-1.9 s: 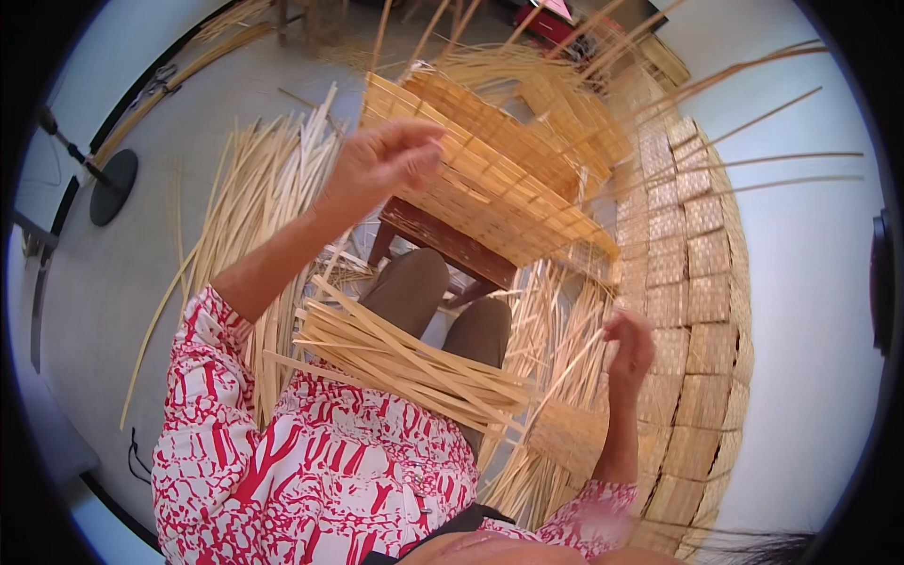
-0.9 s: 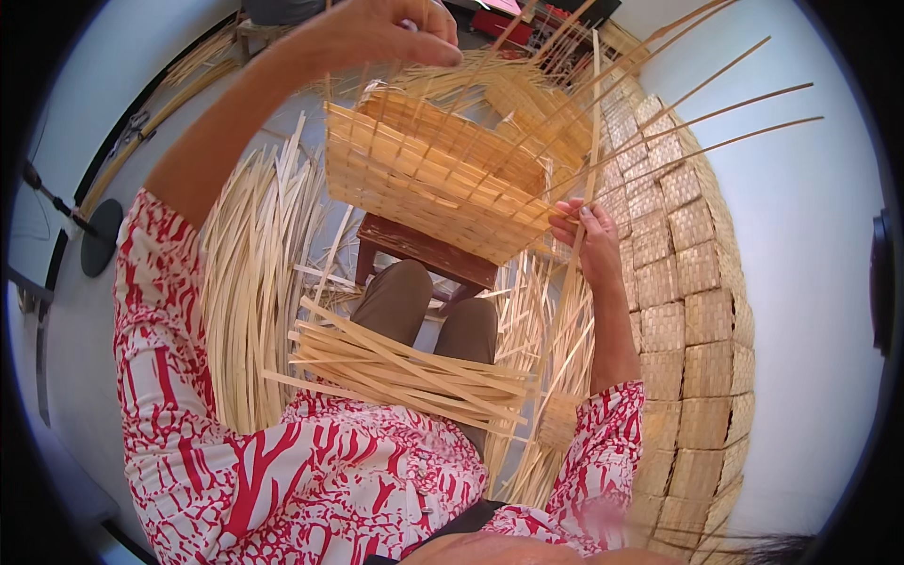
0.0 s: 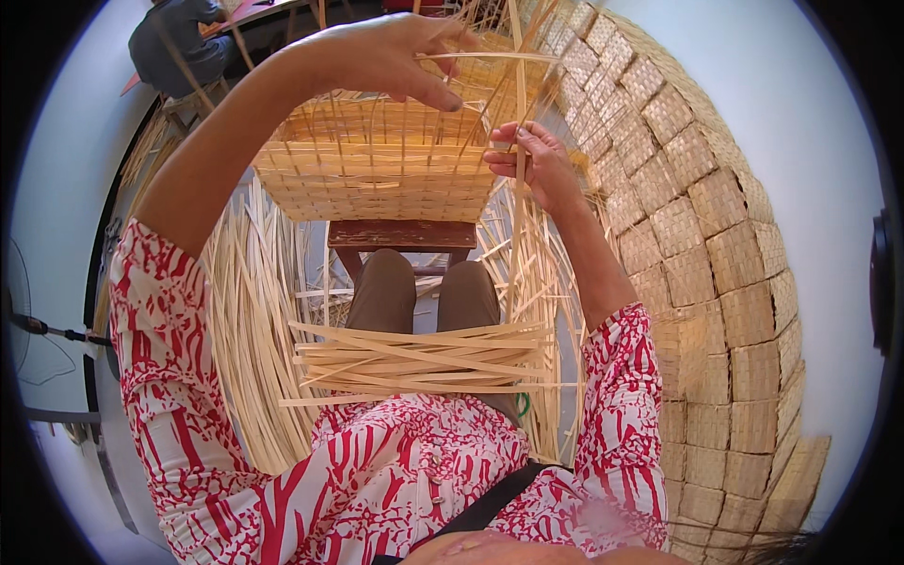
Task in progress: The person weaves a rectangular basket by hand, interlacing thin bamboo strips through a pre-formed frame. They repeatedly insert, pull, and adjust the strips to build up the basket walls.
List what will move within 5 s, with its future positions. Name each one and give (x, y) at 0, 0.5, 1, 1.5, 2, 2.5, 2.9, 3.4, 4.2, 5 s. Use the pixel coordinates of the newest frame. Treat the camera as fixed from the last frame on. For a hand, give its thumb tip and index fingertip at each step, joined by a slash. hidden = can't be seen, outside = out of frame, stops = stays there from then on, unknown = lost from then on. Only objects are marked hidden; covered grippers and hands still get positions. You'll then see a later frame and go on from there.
partly woven rectangular bamboo basket: (384, 155) (407, 159) (384, 156) (355, 162) (302, 165) (285, 165) (297, 151) (290, 155) (377, 147) (364, 146)
long thin bamboo strip: (521, 120) (523, 133) (534, 95) (541, 72) (783, 162) (409, 50) (375, 92) (406, 92) (444, 98) (407, 115)
left hand: (453, 104)/(470, 46) (504, 123)/(498, 89) (522, 128)/(504, 110) (513, 142)/(515, 124) (472, 158)/(473, 147) (476, 164)/(477, 150) (472, 170)/(471, 159) unknown
right hand: (521, 130)/(505, 130) (523, 125)/(507, 125) (534, 128)/(516, 123) (535, 128)/(525, 118) (772, 153)/(751, 132) (535, 108)/(527, 112) (515, 115)/(510, 111) (549, 110)/(529, 86) (560, 120)/(550, 108) (572, 140)/(565, 133)

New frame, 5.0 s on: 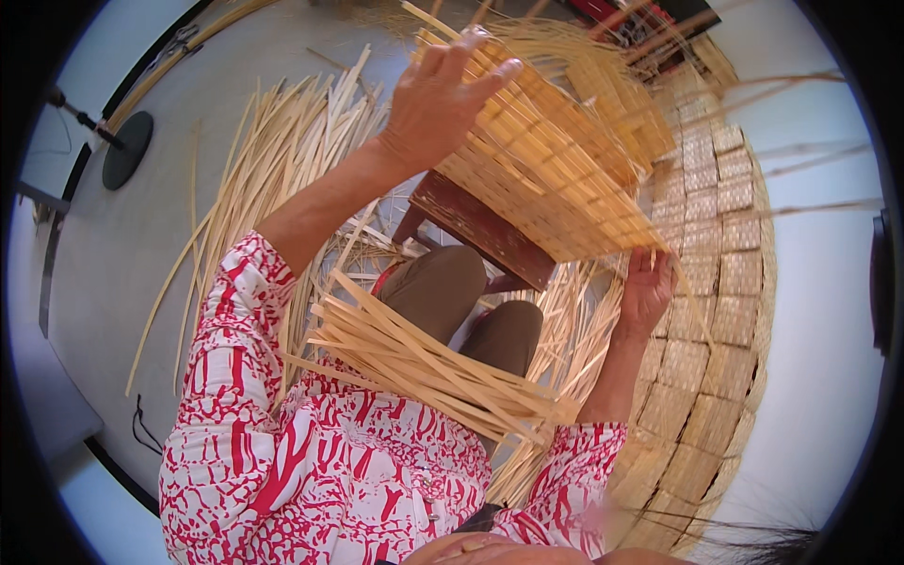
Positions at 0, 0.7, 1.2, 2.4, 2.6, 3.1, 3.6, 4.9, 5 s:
partly woven rectangular bamboo basket: (537, 162) (550, 173) (552, 203) (527, 182) (540, 185) (549, 184) (517, 131) (522, 138) (545, 151)
long thin bamboo strip: (572, 148) (588, 186) (584, 202) (619, 240) (631, 255) (621, 245) (559, 184) (561, 195) (559, 203)
left hand: (480, 96)/(515, 65) (531, 158)/(558, 149) (557, 157)/(569, 147) (654, 227)/(653, 220) (647, 263)/(668, 266) (625, 249)/(622, 244) (615, 264)/(607, 255) (580, 256)/(590, 248) (597, 271)/(618, 265)
right hand: (672, 261)/(670, 250) (653, 259)/(651, 248) (636, 257)/(634, 247) (646, 267)/(642, 255) (641, 271)/(638, 257) (645, 278)/(643, 266) (640, 291)/(639, 277) (670, 318)/(661, 293) (654, 304)/(632, 273)

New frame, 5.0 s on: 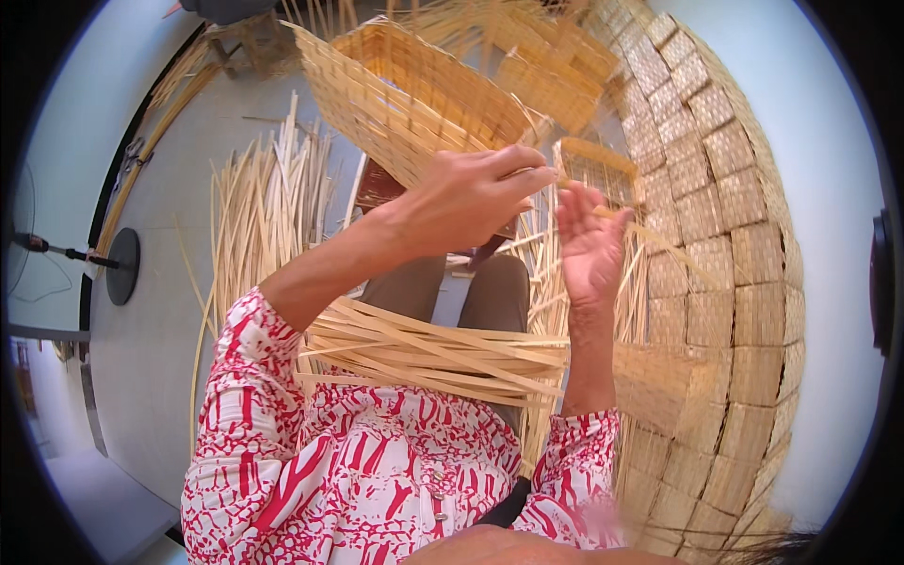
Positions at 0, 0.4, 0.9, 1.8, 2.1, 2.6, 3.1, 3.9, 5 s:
partly woven rectangular bamboo basket: (417, 106) (423, 128) (440, 119) (427, 146) (423, 155) (424, 153) (422, 152) (439, 147) (455, 144)
long thin bamboo strip: (473, 148) (443, 125) hidden hidden hidden hidden hidden hidden hidden
left hand: (531, 197)/(549, 181) (409, 178)/(412, 173) (373, 114)/(388, 107) (303, 109)/(323, 96) (298, 116)/(325, 102) (323, 118)/(327, 110) (329, 106)/(327, 107) (338, 114)/(339, 118) (296, 136)/(302, 126)
right hand: (629, 209)/(595, 187) (524, 189)/(503, 150) (409, 165)/(411, 150) (331, 96)/(339, 94) (331, 101)/(342, 98) (329, 105)/(340, 104) (358, 104)/(335, 90) (335, 135)/(363, 93) (521, 201)/(509, 132)

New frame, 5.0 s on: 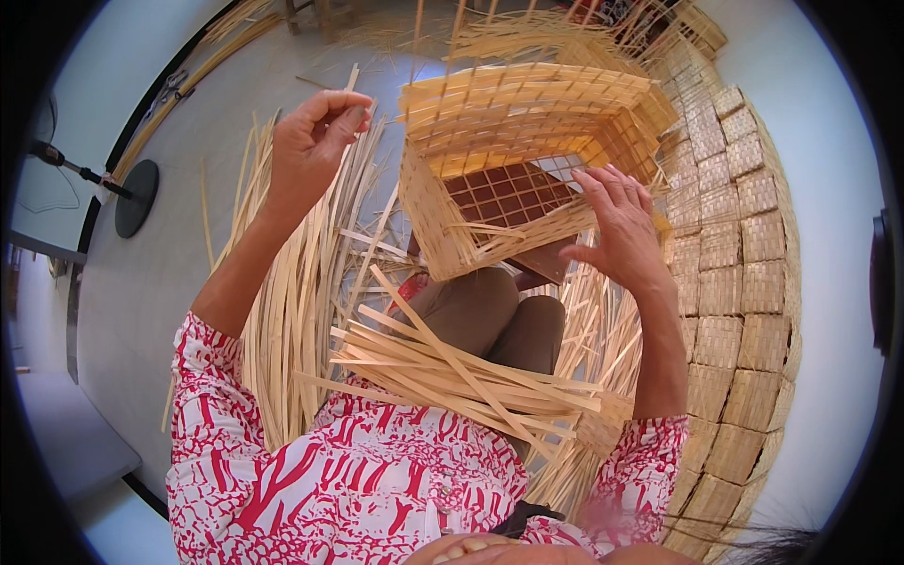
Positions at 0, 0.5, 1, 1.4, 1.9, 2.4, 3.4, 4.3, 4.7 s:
partly woven rectangular bamboo basket: (523, 169) (545, 144) (547, 165) (543, 167) (538, 171) (540, 175) (550, 159) (537, 148) (557, 143)
left hand: (359, 112)/(367, 104) (489, 200)/(503, 194) (652, 188)/(671, 170) (679, 182)/(674, 171) (670, 179)/(663, 179) (674, 194)/(670, 196) (667, 208)/(702, 169) (656, 181)/(665, 180) (640, 273)/(661, 241)
right hand: (573, 247)/(582, 174) (496, 183)/(515, 145) (685, 229)/(680, 217) (686, 194)/(670, 181) (689, 200)/(665, 178) (675, 202)/(664, 196) (684, 195)/(668, 200) (647, 207)/(641, 209) (675, 226)/(667, 236)

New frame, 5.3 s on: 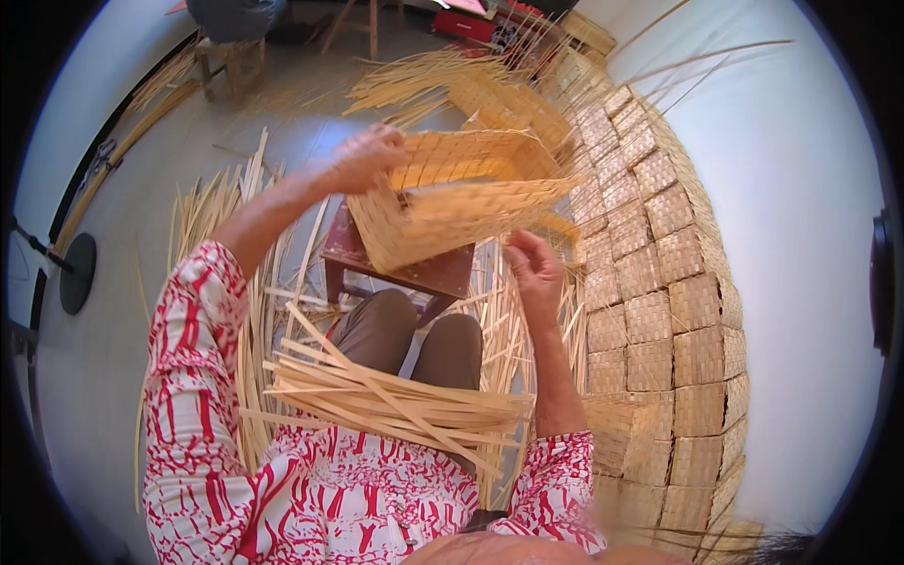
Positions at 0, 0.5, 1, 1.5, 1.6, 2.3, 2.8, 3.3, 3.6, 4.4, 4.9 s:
partly woven rectangular bamboo basket: (459, 198) (412, 194) (398, 197) (406, 203) (419, 202) (440, 240) stops
pair of flat bamboo strips: hidden hidden hidden hidden hidden (386, 368) (373, 358) (368, 354) (373, 352) (382, 312) (399, 250)
left hand: (377, 178)/(396, 166) (263, 184)/(265, 180) (372, 173)/(375, 165) (386, 163)/(391, 153) (399, 171)/(413, 146) (315, 338)/(316, 330) (309, 347)/(310, 340) (299, 354)/(294, 345) (307, 330)/(301, 321) (304, 266)/(322, 233) (382, 233)/(400, 230)
right hand: (509, 251)/(517, 235) (563, 237)/(575, 220) (538, 239)/(530, 231) (547, 236)/(540, 233) (564, 239)/(557, 235) (459, 374)/(458, 364) (441, 372)/(442, 368) (445, 371)/(447, 367) (446, 374)/(444, 369) (471, 357)/(468, 367) (468, 342)/(451, 351)

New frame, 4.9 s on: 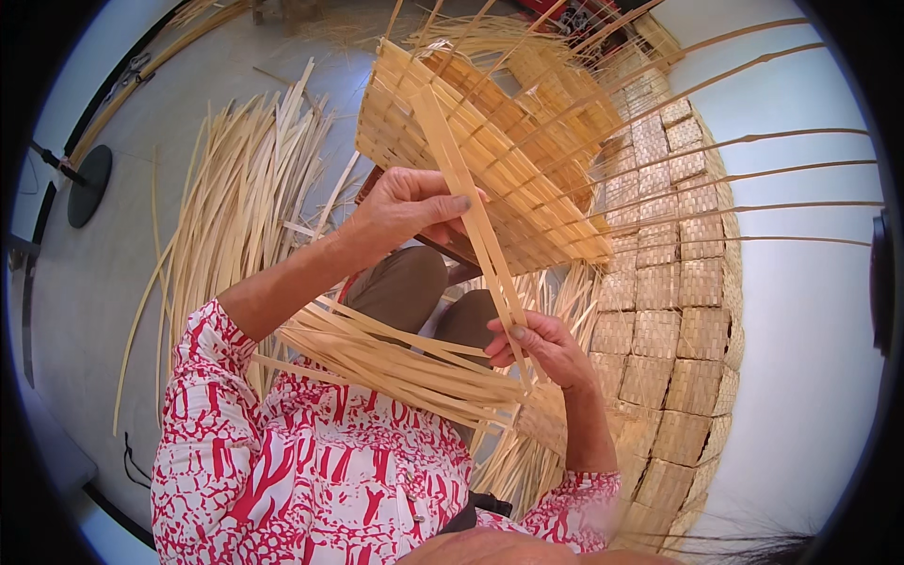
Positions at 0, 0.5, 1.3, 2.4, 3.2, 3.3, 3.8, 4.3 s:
partly woven rectangular bamboo basket: (487, 162) (487, 162) (487, 162) (482, 174) (483, 174) (500, 187) (499, 177) (514, 194)
pair of flat bamboo strips: (473, 219) (476, 244) (455, 208) (659, 233) (649, 238) (662, 242) (661, 223) (702, 214)
left hand: (467, 200)/(482, 200) (430, 162)/(439, 166) (431, 170)/(448, 171) (487, 34)/(499, 27) (560, 117)/(567, 116) (593, 156)/(606, 134) (603, 183)/(644, 166) (619, 204)/(623, 204)
right hand: (517, 326)/(494, 329) (526, 305)/(497, 300) (514, 347)/(500, 337) (614, 247)/(611, 233) (608, 243)/(605, 229) (614, 248)/(610, 235) (606, 241)/(602, 228) (646, 239)/(643, 220)

